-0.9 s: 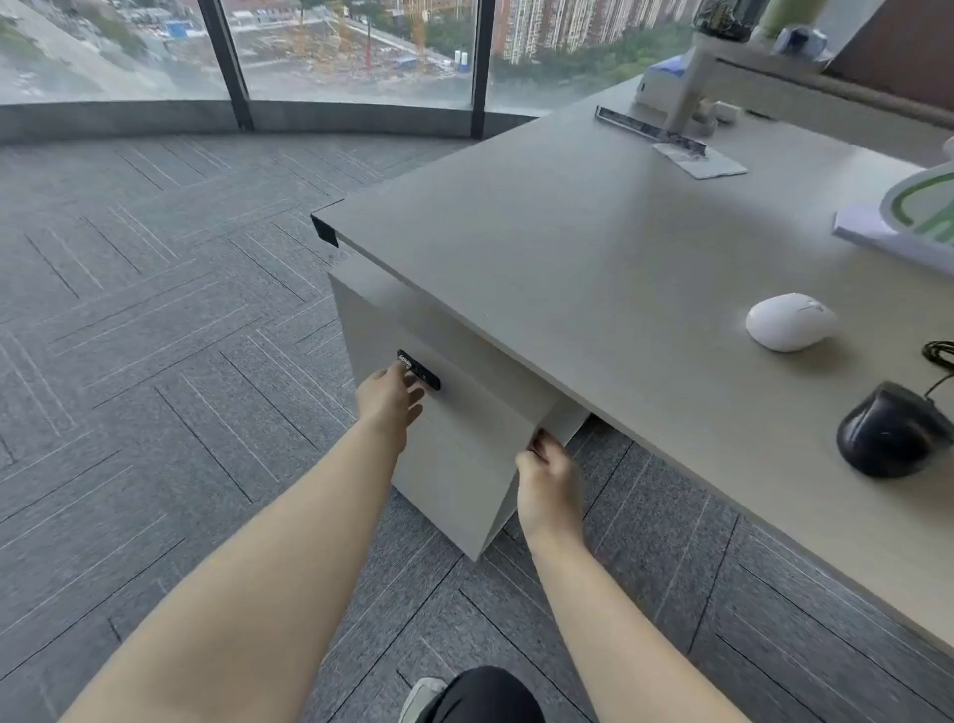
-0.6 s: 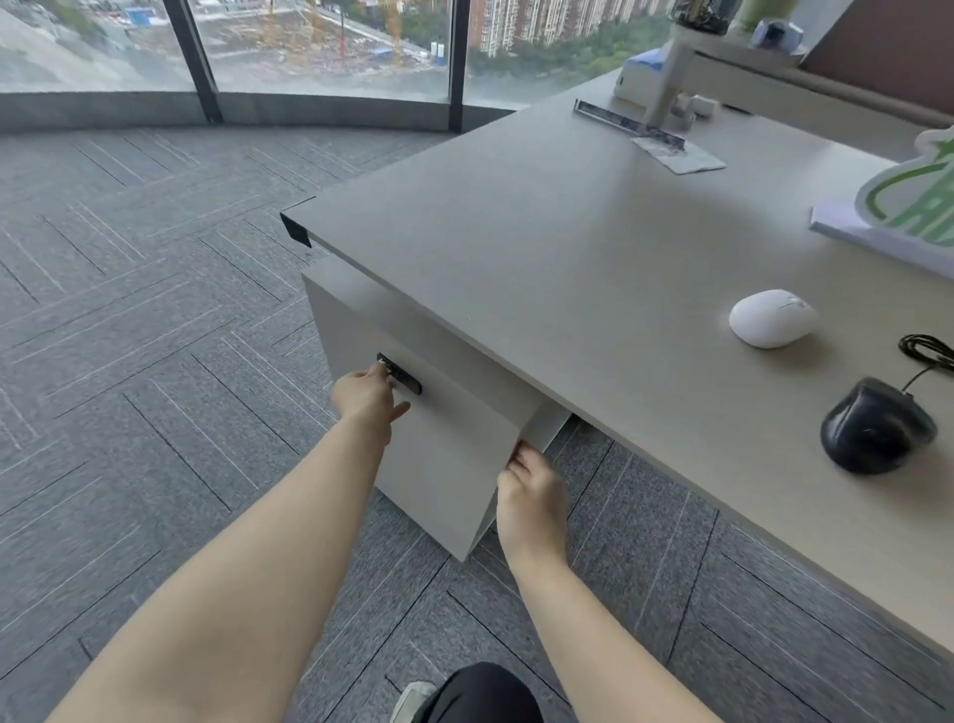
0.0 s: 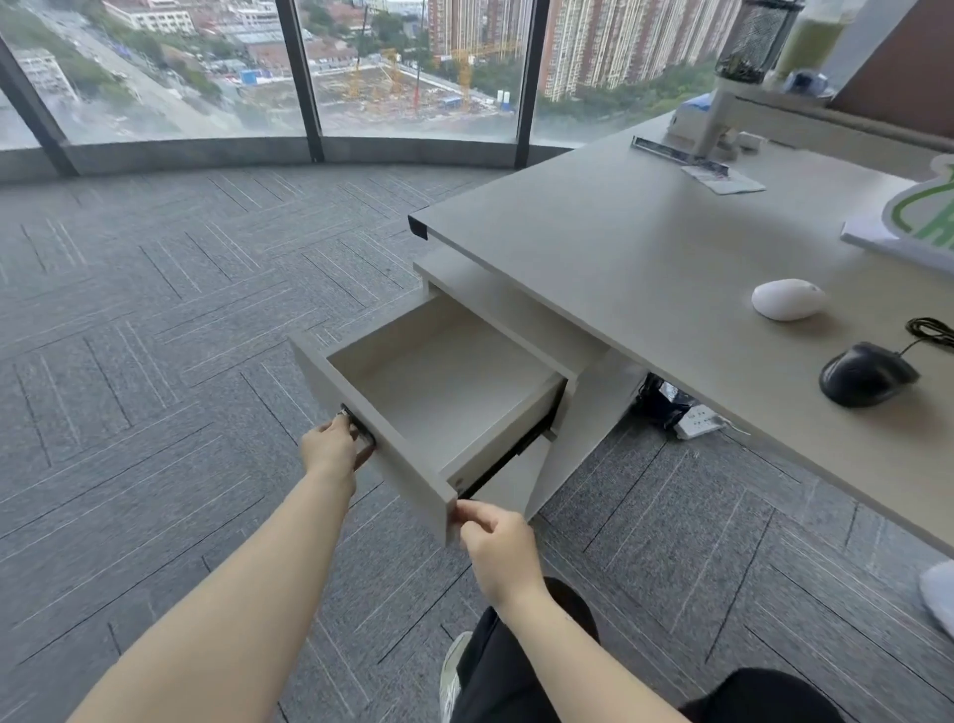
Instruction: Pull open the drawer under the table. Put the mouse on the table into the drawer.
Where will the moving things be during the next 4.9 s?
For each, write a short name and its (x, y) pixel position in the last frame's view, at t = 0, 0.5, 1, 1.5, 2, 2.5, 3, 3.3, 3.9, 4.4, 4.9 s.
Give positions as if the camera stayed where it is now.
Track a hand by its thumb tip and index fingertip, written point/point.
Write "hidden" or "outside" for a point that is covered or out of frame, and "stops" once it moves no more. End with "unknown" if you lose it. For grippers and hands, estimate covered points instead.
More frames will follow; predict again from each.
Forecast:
light wooden drawer: (429, 397) (387, 421) (415, 424) stops
white wireless mouse: (789, 300) (789, 300) (789, 300) (802, 297) (677, 246) (376, 346) (395, 393) hidden hidden hidden hidden
small black wired mouse: (866, 374) (866, 374) (866, 374) (876, 375) (854, 279) (501, 333) (468, 401) (463, 413) stops
flat pale pink mouse: hidden hidden outside outside outside outside outside outside outside outside (917, 337)
left hand: (349, 418)/(357, 418) (265, 473)/(275, 478) (614, 313)/(608, 283) (815, 314)/(799, 280) (694, 260)/(655, 238) (390, 351)/(359, 341) (411, 402)/(379, 393) (409, 351)/(396, 349) outside outside (921, 365)/(919, 316)
right hand: (471, 530)/(447, 506) (395, 602)/(366, 585) (847, 399)/(837, 354) (834, 366)/(852, 354) (854, 295)/(872, 232) (497, 342)/(493, 303) (463, 416)/(458, 391) (471, 372)/(467, 360) outside outside outside

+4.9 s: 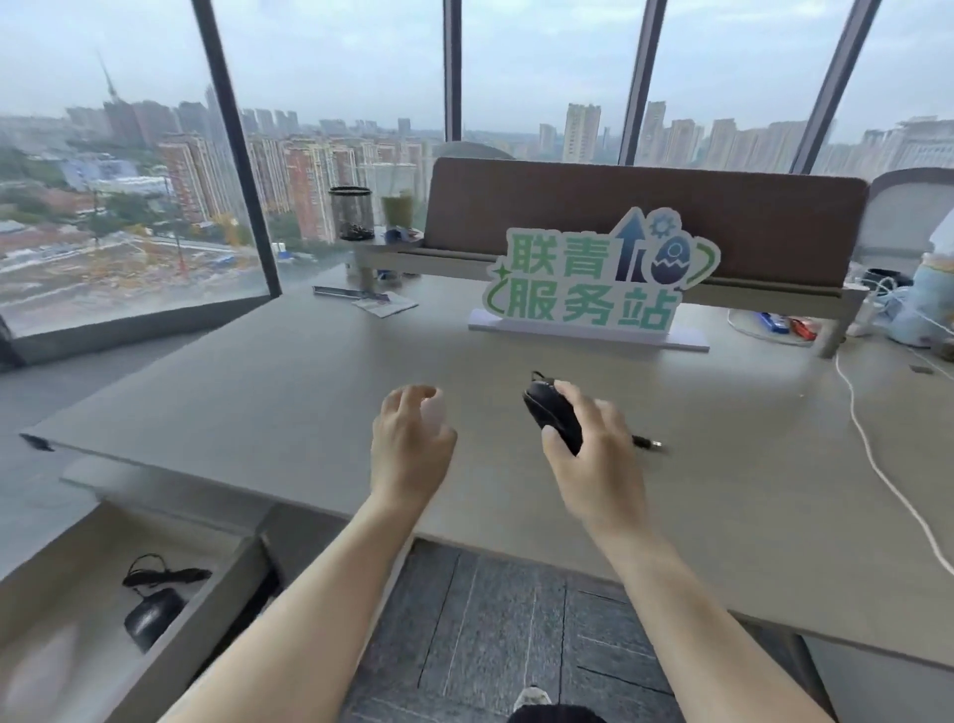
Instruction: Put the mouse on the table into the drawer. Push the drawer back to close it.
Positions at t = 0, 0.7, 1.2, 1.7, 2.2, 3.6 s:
light wooden drawer: (104, 626) (104, 626) (104, 626) (104, 626) (40, 692) (217, 538)
flat pale pink mouse: (429, 413) outside outside outside outside hidden
large black wired mouse: (555, 413) (15, 607) (37, 719) outside outside hidden
left hand: (441, 430)/(433, 396) outside outside outside outside (135, 540)/(173, 536)
right hand: (548, 429)/(555, 384) (17, 617)/(16, 571) outside/(62, 696) outside outside (238, 557)/(293, 522)

